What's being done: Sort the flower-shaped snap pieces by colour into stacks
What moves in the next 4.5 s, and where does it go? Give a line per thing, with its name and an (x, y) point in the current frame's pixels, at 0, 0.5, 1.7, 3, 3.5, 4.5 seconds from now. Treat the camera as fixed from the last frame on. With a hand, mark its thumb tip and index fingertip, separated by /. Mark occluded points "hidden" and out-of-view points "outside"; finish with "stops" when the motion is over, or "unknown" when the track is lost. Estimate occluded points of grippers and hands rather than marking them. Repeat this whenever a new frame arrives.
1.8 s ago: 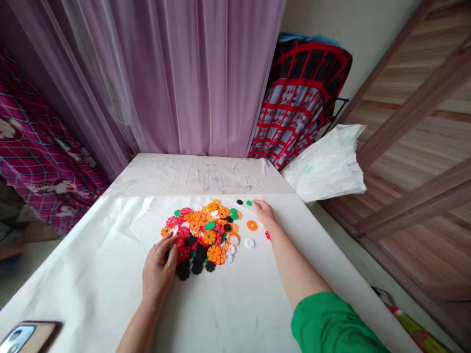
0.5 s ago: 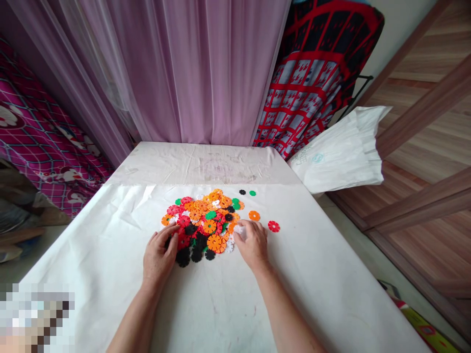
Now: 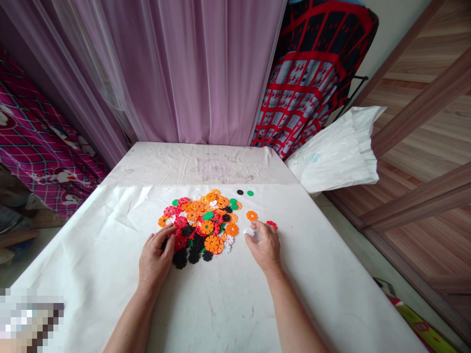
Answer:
orange flower snap piece: (233, 229) (233, 229) (234, 226) (253, 213) stops
right hand: (249, 233)/(250, 224) (249, 235)/(249, 225) (236, 228)/(238, 219) (251, 215)/(252, 210) (250, 217)/(251, 211) (208, 232)/(205, 219)

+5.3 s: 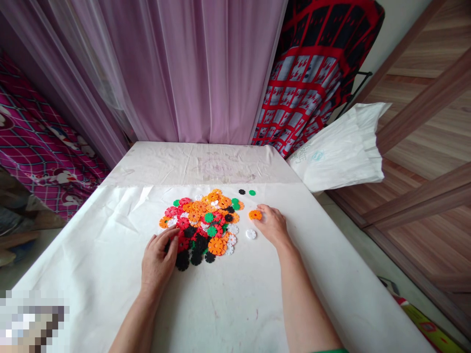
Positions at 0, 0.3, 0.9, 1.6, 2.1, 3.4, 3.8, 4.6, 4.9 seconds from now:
orange flower snap piece: (234, 218) (234, 218) (234, 218) (236, 216) (257, 211) (255, 215) (254, 214) (254, 216) hidden
orange flower snap piece: (216, 245) (216, 245) (216, 245) (216, 245) (216, 245) (216, 245) (216, 245) (215, 245) (252, 218)
right hand: (256, 219)/(256, 208) (256, 220)/(255, 208) (251, 218)/(249, 208) (236, 221)/(235, 210) (261, 210)/(263, 207) (253, 218)/(251, 210) (251, 216)/(249, 209) (214, 251)/(213, 237) (250, 223)/(254, 214)

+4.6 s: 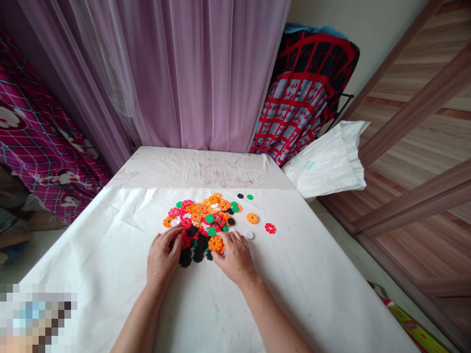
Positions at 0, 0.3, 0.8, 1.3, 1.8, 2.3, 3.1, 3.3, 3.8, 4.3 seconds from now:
orange flower snap piece: (216, 244) (250, 219) (247, 215) (247, 212) (253, 217) stops
red flower snap piece: hidden hidden hidden hidden hidden hidden (233, 220) (273, 222) (269, 228) (270, 229)
right hand: (215, 250)/(214, 237) (248, 224)/(252, 216) (257, 218)/(255, 217) (246, 215)/(246, 209) (252, 220)/(253, 212) (239, 221)/(237, 218) (238, 219)/(235, 216) (274, 219)/(274, 216) (273, 225)/(271, 223) (268, 229)/(266, 223)

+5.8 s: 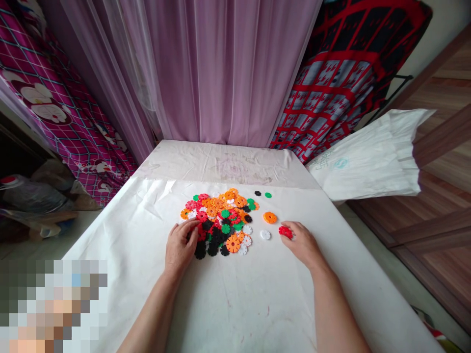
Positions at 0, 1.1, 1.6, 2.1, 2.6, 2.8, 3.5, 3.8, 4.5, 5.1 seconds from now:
red flower snap piece: hidden (235, 216) (233, 213) (233, 213) (243, 213) (270, 216) (284, 230) stops
right hand: (285, 234)/(281, 225) (260, 220)/(255, 217) (231, 218)/(230, 203) (229, 217)/(230, 201) (243, 220)/(240, 202) (267, 220)/(272, 205) (283, 233)/(286, 217) stops

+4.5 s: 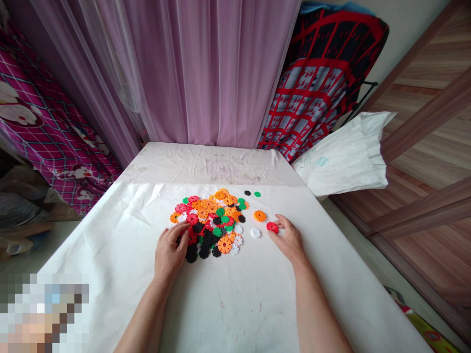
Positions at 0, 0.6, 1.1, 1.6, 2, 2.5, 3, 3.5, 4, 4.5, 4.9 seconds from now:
red flower snap piece: hidden hidden (229, 221) (229, 221) (229, 219) (254, 214) (273, 226) stops
right hand: (271, 229)/(274, 216) (271, 229)/(274, 216) (270, 223)/(269, 216) (225, 225)/(225, 215) (225, 223)/(225, 210) (256, 212)/(255, 211) (277, 223)/(276, 223) (274, 234)/(271, 220) (271, 232)/(266, 219) (270, 229)/(265, 220) (251, 225)/(244, 222)

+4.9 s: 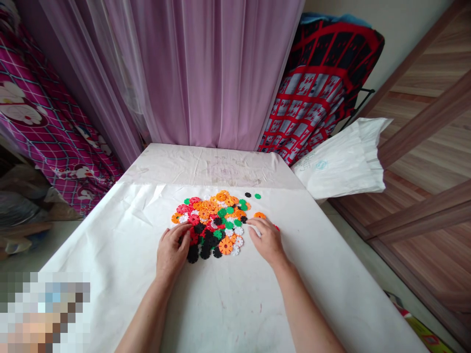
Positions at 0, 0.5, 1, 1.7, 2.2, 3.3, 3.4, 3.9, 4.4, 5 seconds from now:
red flower snap piece: hidden (220, 225) (221, 223) (260, 217) (274, 229) stops
white flower snap piece: hidden hidden hidden (239, 241) (239, 241) (239, 241) (239, 241) (239, 241) (238, 242) (262, 229)
right hand: (251, 227)/(244, 223) (224, 220)/(220, 219) (219, 225)/(220, 224) (266, 216)/(262, 215) (280, 226)/(279, 227) (273, 232)/(273, 226) (275, 229)/(275, 226) (243, 246)/(238, 243) (239, 245)/(235, 237) (263, 233)/(264, 221)

